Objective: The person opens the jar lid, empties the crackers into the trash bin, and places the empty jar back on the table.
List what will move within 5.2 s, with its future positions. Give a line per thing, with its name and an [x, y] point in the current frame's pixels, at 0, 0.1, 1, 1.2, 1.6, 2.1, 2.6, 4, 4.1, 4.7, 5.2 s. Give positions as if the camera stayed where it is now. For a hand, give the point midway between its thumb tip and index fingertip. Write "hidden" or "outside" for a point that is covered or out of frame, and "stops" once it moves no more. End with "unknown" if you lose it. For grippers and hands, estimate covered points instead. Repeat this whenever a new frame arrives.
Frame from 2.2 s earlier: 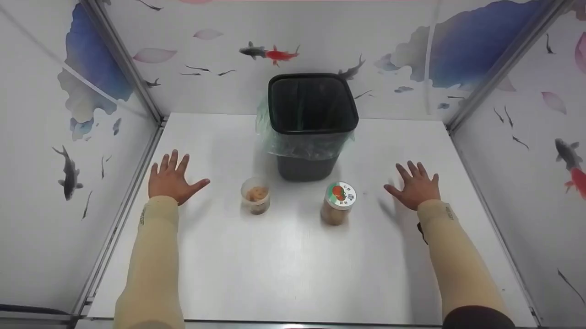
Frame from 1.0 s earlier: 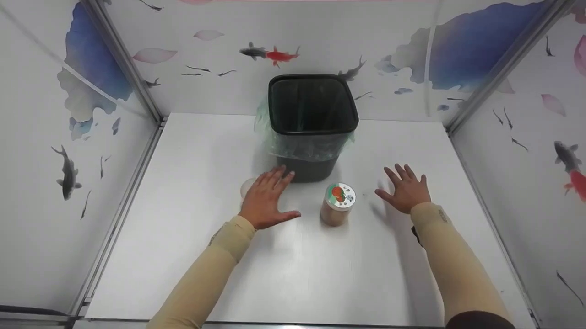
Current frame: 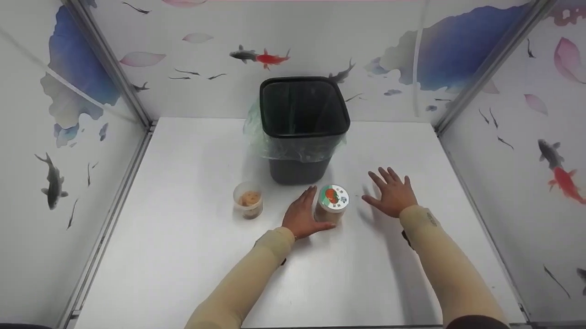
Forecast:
right hand: [369, 186] [368, 187] [347, 201] [343, 201] [340, 198] [335, 198] stops

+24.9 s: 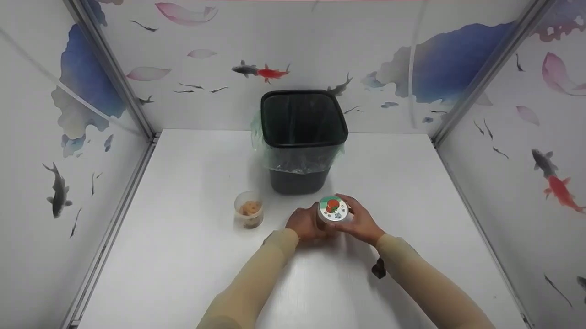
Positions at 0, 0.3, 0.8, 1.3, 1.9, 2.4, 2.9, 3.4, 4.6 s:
white jar lid with orange and green label: [333, 208] [333, 208] [334, 208] [333, 208] [334, 208] [333, 208] [333, 206] [338, 203] [372, 197]
right hand: [337, 210] [337, 210] [335, 211] [335, 209] [337, 210] [334, 211] [334, 209] [339, 205] [374, 199]

